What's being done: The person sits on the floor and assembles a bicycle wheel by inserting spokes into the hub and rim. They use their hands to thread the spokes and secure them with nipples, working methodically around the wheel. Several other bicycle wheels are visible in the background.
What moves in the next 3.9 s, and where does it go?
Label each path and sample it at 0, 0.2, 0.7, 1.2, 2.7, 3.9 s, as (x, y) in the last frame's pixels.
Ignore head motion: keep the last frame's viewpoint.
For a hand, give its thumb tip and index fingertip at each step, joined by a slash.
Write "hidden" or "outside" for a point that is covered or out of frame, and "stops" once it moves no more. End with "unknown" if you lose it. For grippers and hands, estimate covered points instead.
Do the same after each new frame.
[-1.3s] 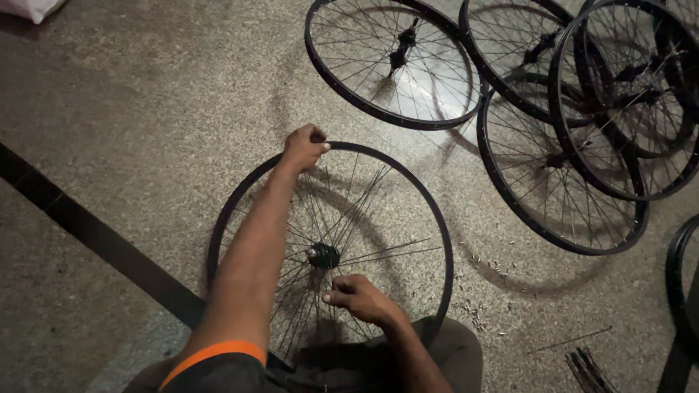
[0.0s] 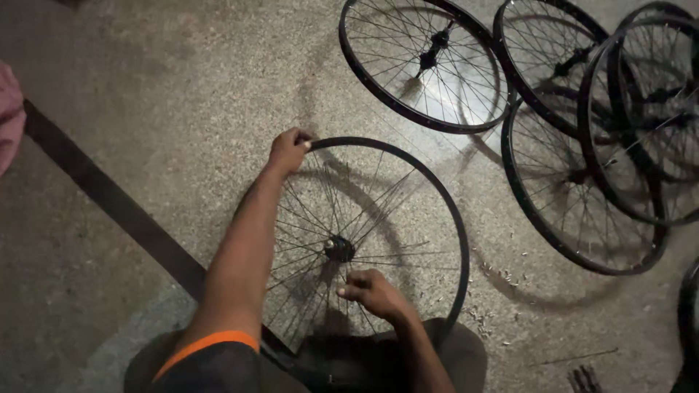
partly laced black bicycle wheel: (341, 250) (344, 248) (347, 245) (348, 242) (354, 219) (357, 217)
left hand: (308, 146)/(306, 140) (285, 159)/(284, 152) (278, 173)/(279, 156) (258, 174)/(255, 170) (251, 214)/(248, 199) (234, 224)/(246, 229)
right hand: (343, 293)/(360, 298) (345, 290)/(363, 293) (345, 287)/(358, 294) (344, 285)/(359, 292) (345, 267)/(361, 275) (361, 265)/(372, 275)

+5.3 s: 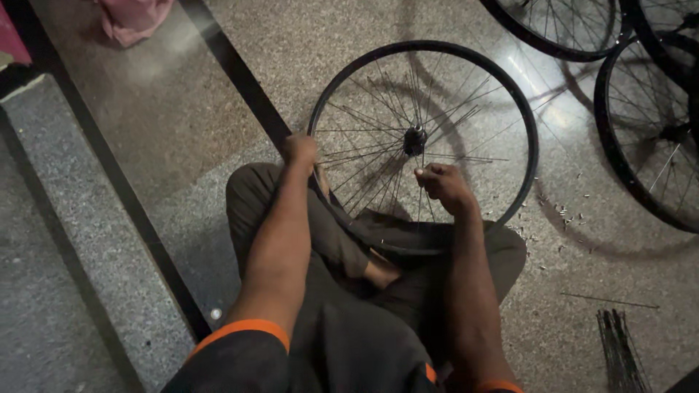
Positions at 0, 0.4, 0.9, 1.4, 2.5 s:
partly laced black bicycle wheel: (417, 143) (413, 145) (415, 149) (416, 149) (394, 169)
left hand: (311, 138)/(312, 138) (315, 151)/(305, 147) (411, 225)/(400, 217) (419, 228)/(412, 232) (402, 56)/(390, 56)
right hand: (417, 170)/(426, 183) (415, 172)/(422, 185) (416, 177)/(425, 189) (417, 176)/(425, 187) (404, 189)/(419, 201)

